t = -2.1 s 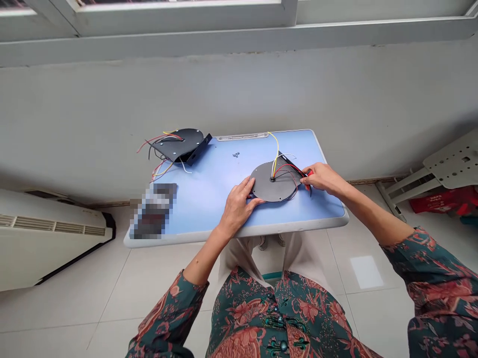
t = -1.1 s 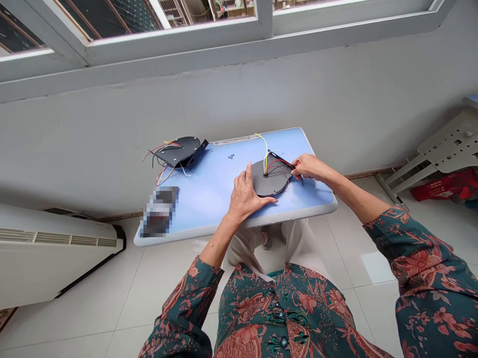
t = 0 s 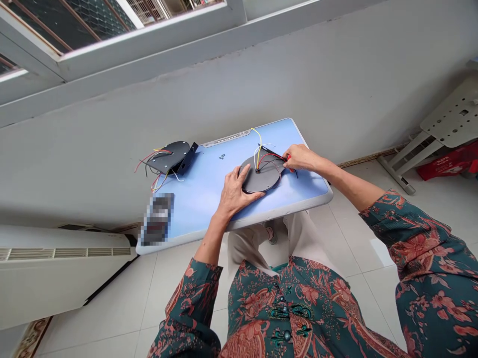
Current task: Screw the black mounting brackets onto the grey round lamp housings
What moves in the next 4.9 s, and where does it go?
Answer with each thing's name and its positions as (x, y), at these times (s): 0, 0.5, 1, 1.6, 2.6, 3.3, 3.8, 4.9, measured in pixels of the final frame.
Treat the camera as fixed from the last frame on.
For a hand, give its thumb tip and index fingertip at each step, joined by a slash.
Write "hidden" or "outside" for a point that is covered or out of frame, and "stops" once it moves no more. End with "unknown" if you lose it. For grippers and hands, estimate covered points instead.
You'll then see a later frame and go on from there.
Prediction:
red-handled screwdriver: (288, 157) (288, 158) (289, 161) (292, 162) (294, 164) stops
left hand: (263, 194)/(249, 166) (263, 194)/(251, 168) (263, 194)/(252, 169) (262, 195)/(253, 168) (263, 195)/(251, 167) (271, 196)/(255, 164) (269, 194)/(254, 164) (263, 192)/(263, 178)

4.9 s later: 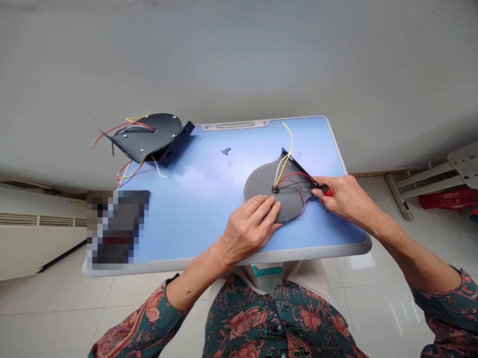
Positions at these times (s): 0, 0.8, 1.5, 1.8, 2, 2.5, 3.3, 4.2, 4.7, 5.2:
grey round lamp housing with black bracket and wires: (277, 190) (276, 190) (276, 190) (276, 191) (276, 190) (277, 189) (277, 189) (287, 177) (281, 189) (280, 189)
red-handled screwdriver: (328, 191) (327, 192) (327, 192) (327, 192) (326, 193) (325, 191) (379, 168) (222, 211) (222, 204) (222, 204)
small black screw: hidden hidden hidden hidden hidden hidden hidden hidden (231, 146) (246, 153)
left hand: (280, 223)/(286, 205) (277, 223)/(287, 205) (278, 221)/(284, 205) (278, 220)/(283, 207) (278, 219)/(281, 206) (276, 219)/(284, 205) (279, 216)/(283, 204) stops
right hand: (315, 191)/(307, 187) (315, 191)/(307, 187) (314, 192)/(310, 192) (315, 192)/(311, 191) (315, 192)/(312, 192) (315, 191)/(310, 189) (354, 169)/(353, 164) (222, 220)/(218, 220) (239, 146)/(232, 147) (250, 155)/(246, 155)

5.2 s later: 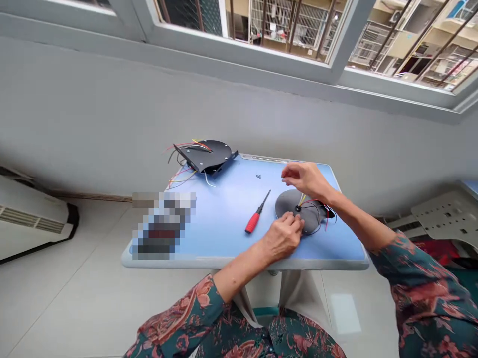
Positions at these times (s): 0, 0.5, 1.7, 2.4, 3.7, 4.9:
small black screw: (283, 180) (309, 229) (304, 230) stops
right hand: (285, 182)/(283, 182) (311, 227)/(308, 230) (309, 227)/(306, 234) (309, 225)/(303, 230) (308, 228)/(305, 230) (309, 229)/(308, 236)

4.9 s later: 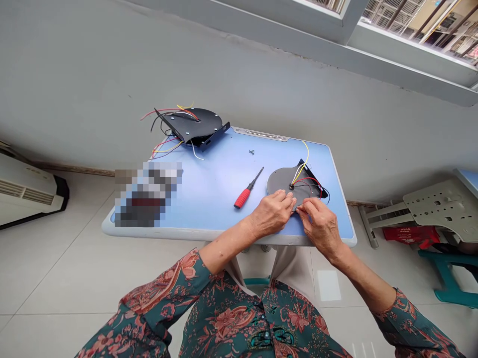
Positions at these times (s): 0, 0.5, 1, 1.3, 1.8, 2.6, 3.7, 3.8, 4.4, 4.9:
red-handled screwdriver: (246, 191) (246, 191) (246, 191) (246, 191) (246, 191) (246, 191) (246, 191) (246, 191) (243, 196) (292, 142)
left hand: (293, 209)/(294, 201) (292, 208)/(295, 201) (291, 208)/(294, 202) (293, 209)/(294, 200) (293, 208)/(293, 202) (293, 207)/(296, 190) (294, 206)/(293, 199) (293, 206)/(293, 199) (289, 207)/(298, 199) (293, 210)/(295, 202)
right hand: (301, 207)/(299, 214) (303, 206)/(298, 212) (304, 206)/(298, 208) (299, 207)/(301, 213) (306, 207)/(297, 207) (296, 201)/(306, 212) (306, 209)/(298, 209) (304, 209)/(298, 209) (255, 191)/(248, 195) (282, 150)/(280, 144)

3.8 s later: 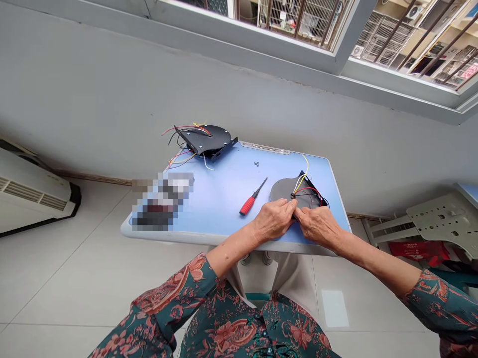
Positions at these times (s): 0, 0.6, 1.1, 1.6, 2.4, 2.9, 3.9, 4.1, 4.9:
red-handled screwdriver: (252, 200) (247, 204) (293, 155) (329, 200) (323, 198) (322, 194) (323, 193) (317, 194) (317, 190)
left hand: (294, 214)/(294, 208) (290, 216)/(299, 208) (294, 218)/(296, 210) (294, 217)/(299, 209) (294, 217)/(299, 210) (295, 217)/(298, 211) (294, 217)/(298, 210) (295, 217)/(298, 210) (310, 211)/(313, 202)
right hand: (304, 218)/(298, 218) (259, 199)/(252, 203) (284, 163)/(282, 157) (329, 200)/(334, 194) (322, 197)/(328, 191) (318, 194)/(325, 184) (318, 190)/(326, 196) (315, 183)/(325, 193) (317, 181)/(325, 199)

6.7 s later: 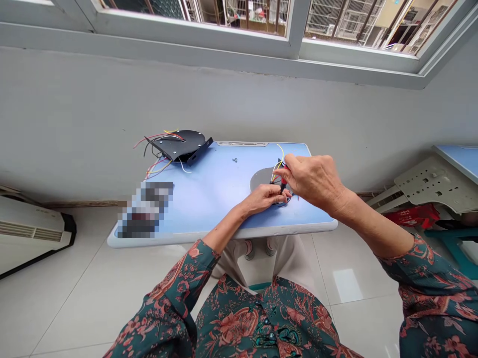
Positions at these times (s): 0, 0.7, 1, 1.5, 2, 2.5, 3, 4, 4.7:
grey round lamp housing with black bracket and wires: (271, 184) (271, 185) (272, 185) (274, 186) (279, 188) (278, 186) (281, 187) stops
red-handled screwdriver: (285, 176) (285, 181) (287, 177) (297, 172) (330, 172) (301, 183) (291, 159) (260, 148) (307, 181)
small black screw: hidden hidden hidden hidden hidden hidden hidden (236, 159) (296, 181)
left hand: (290, 198)/(285, 205) (287, 198)/(273, 200) (287, 197)/(275, 198) (290, 196)/(283, 197) (272, 184)/(270, 178) (274, 173)/(274, 177) (274, 173)/(274, 170) (274, 173)/(276, 171) (277, 181)/(280, 175)
right hand: (280, 166)/(291, 173) (283, 169)/(286, 179) (286, 170)/(281, 174) (305, 153)/(302, 162) (326, 152)/(322, 163) (292, 183)/(290, 184) (285, 163)/(282, 162) (240, 159)/(239, 160) (298, 182)/(296, 184)

